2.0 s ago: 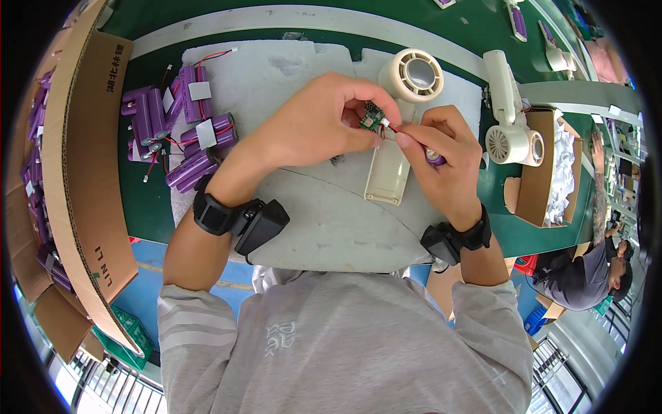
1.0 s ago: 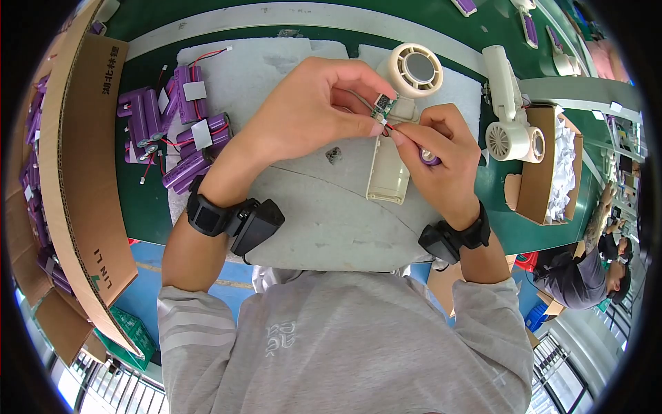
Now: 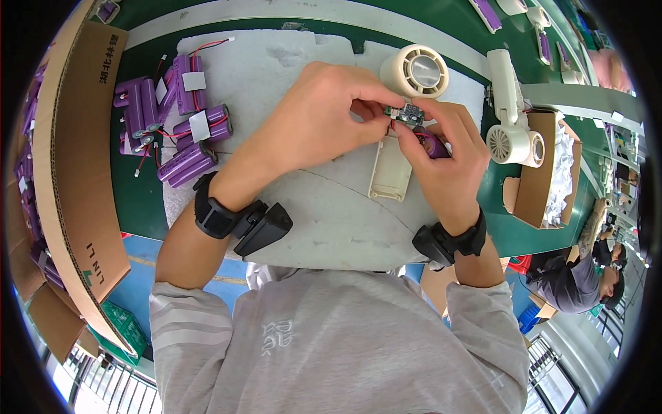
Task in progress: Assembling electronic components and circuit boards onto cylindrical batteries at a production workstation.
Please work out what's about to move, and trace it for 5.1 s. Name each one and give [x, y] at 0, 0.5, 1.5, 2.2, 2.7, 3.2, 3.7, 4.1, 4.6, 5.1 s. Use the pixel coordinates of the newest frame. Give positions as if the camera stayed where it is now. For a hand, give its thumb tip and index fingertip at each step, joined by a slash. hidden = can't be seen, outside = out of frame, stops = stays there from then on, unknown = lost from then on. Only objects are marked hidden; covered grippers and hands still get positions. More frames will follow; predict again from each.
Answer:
cream handheld fan housing: [401, 122] [407, 120] [408, 119] [405, 112] [392, 102] [394, 100] [393, 103] [390, 101] [390, 98] [401, 103]
purple battery pack: [433, 145] [437, 143] [443, 154] [443, 146] [428, 136] [427, 136] [422, 133] [422, 135] [422, 131] [436, 135]
small green circuit board: [407, 115] [413, 117] [408, 127] [405, 120] [390, 105] [391, 107] [392, 111] [390, 109] [390, 106] [400, 107]
left hand: [377, 120]/[399, 100] [387, 124]/[397, 108] [383, 129]/[404, 112] [378, 124]/[415, 111] [370, 118]/[397, 102] [380, 118]/[400, 101] [381, 120]/[403, 102] [378, 120]/[401, 101] [378, 117]/[399, 100] [389, 119]/[408, 104]
right hand: [402, 129]/[416, 101] [405, 128]/[418, 100] [419, 137]/[422, 121] [422, 161]/[427, 122] [443, 152]/[444, 139] [445, 153]/[448, 143] [433, 154]/[438, 153] [439, 151]/[443, 147] [436, 144]/[439, 141] [467, 127]/[473, 116]

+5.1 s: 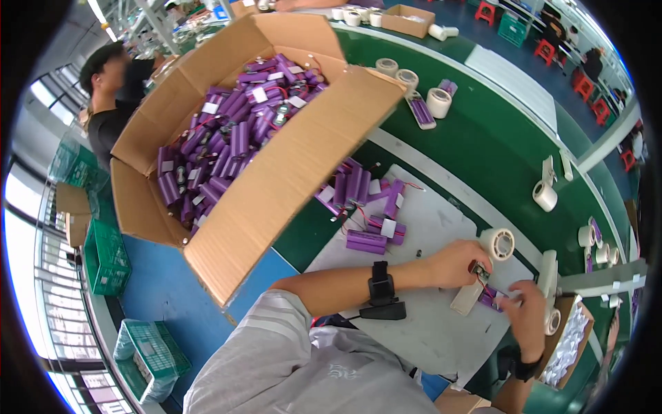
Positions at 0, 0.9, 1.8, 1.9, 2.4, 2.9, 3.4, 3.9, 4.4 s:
cream handheld fan housing: [483, 271] [445, 263] [443, 269] [443, 269] [447, 269] [449, 271] [454, 267] [468, 273] [471, 257]
purple battery pack: [492, 298] [447, 307] [433, 318] [433, 318] [427, 304] [427, 303] [434, 296] [446, 305] [449, 286]
small green circuit board: [481, 273] [475, 269] [480, 275] [479, 275] [480, 275] [475, 274] [475, 272] [474, 271] [490, 260]
left hand: [472, 278]/[486, 273] [463, 273]/[481, 266] [468, 278]/[483, 270] [468, 278]/[483, 270] [469, 274]/[484, 270] [465, 286]/[481, 270] [458, 294]/[477, 272] [460, 295]/[479, 274] [471, 280]/[492, 258]
right hand: [513, 296]/[519, 290] [470, 316]/[480, 280] [462, 324]/[477, 291] [461, 324]/[477, 291] [455, 318]/[471, 290] [454, 314]/[472, 288] [455, 310]/[477, 275] [453, 310]/[478, 272] [464, 295]/[488, 266]

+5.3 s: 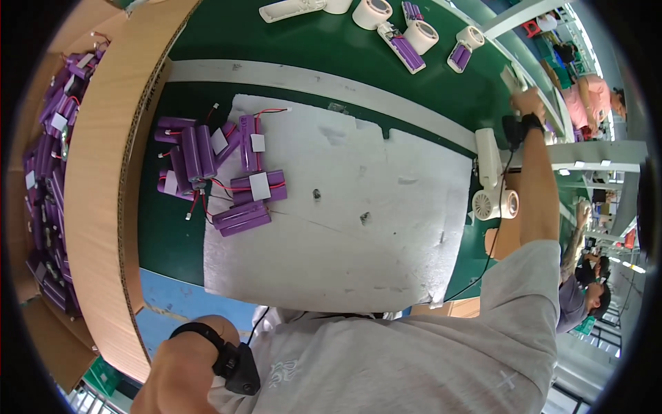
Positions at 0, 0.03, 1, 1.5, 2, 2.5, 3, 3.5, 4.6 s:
cream handheld fan housing: [514, 81] [514, 75] [428, 196] stops
purple battery pack: [251, 143] [251, 143] [449, 170] [419, 214] [395, 236] [434, 227] [421, 226] [429, 223] [431, 214]
small green circuit board: hidden hidden hidden [404, 196] [391, 201] [406, 202] [408, 202] [408, 194] [413, 183]
right hand: [517, 94]/[534, 90] [522, 89]/[540, 84] [451, 213]/[449, 185] [419, 207]/[434, 201] [399, 227]/[411, 214] [420, 222]/[433, 211] [417, 217]/[424, 210] [420, 213]/[423, 205] [419, 205]/[425, 196]

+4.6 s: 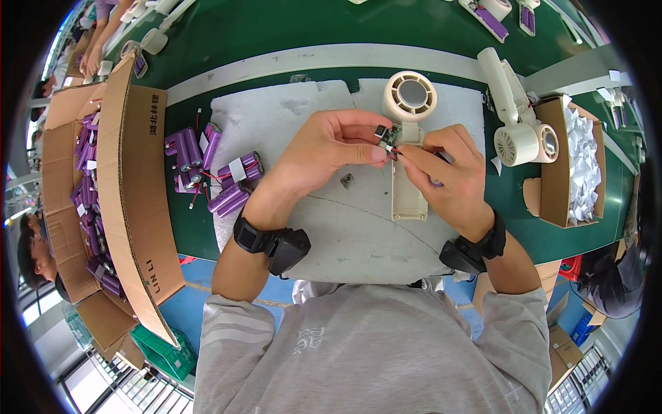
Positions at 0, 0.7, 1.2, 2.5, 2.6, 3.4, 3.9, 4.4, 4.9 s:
purple battery pack: [440, 169] [437, 172] [441, 167] [448, 169] [448, 169] [454, 174] stops
small green circuit board: [389, 137] [395, 145] [411, 146] [416, 153] [415, 152] [422, 154] [424, 153] [417, 155] [417, 154]
left hand: [383, 154]/[392, 126] [386, 163]/[397, 137] [395, 162]/[410, 130] [395, 160]/[412, 139] [396, 158]/[412, 139] [399, 159]/[425, 150] [413, 159]/[427, 145] [401, 168]/[425, 143] [403, 169]/[425, 144]
right hand: [409, 160]/[405, 148] [409, 166]/[406, 155] [415, 159]/[417, 132] [421, 158]/[424, 143] [421, 158]/[424, 143] [456, 184]/[464, 164] [468, 187]/[467, 178] [469, 187]/[473, 180] [464, 187]/[469, 177]

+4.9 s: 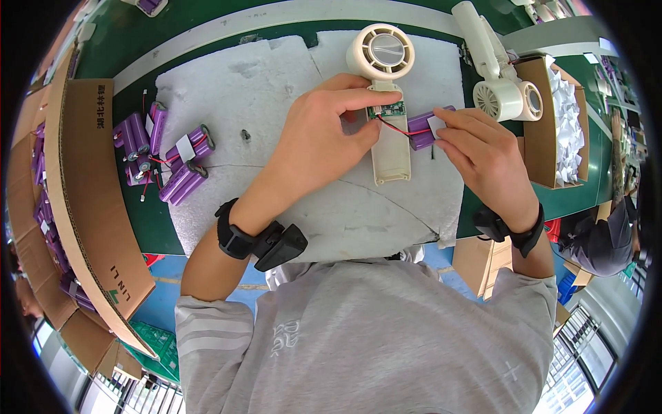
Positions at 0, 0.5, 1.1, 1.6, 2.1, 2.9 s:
purple battery pack: [430, 127] [433, 127] [434, 128] [435, 170] [409, 164] [393, 148]
left hand: [372, 126]/[396, 97] [374, 124]/[396, 97] [374, 124]/[394, 99] [378, 124]/[400, 96] [378, 124]/[399, 100] [388, 146]/[399, 105]
right hand: [443, 143]/[448, 132] [450, 137]/[456, 132] [499, 119]/[513, 82] [442, 206]/[415, 134] [421, 194]/[405, 129] [397, 178]/[398, 126]

